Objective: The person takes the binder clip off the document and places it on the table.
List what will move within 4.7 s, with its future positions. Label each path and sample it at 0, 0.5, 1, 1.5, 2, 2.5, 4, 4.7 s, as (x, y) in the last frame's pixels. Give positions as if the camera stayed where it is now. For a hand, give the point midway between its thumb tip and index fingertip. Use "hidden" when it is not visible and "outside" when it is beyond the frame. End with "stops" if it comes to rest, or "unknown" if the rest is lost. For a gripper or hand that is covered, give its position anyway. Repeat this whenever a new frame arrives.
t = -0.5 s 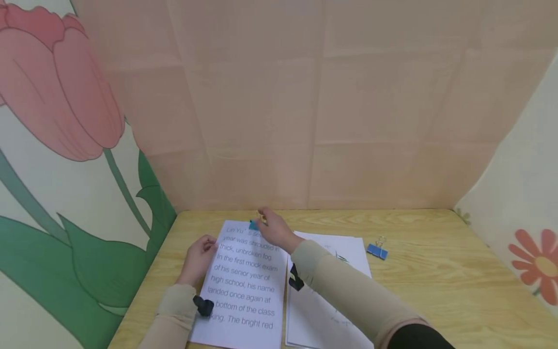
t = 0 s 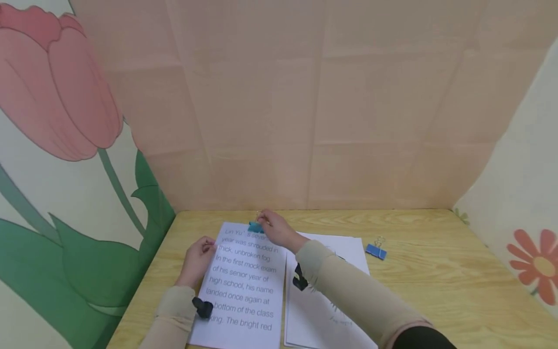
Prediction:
teal binder clip: (255, 228) (256, 230) (256, 232) (256, 231) (258, 231) (258, 232) (284, 230) hidden
right hand: (268, 220) (271, 222) (270, 225) (267, 223) (268, 225) (269, 224) (294, 220) unknown

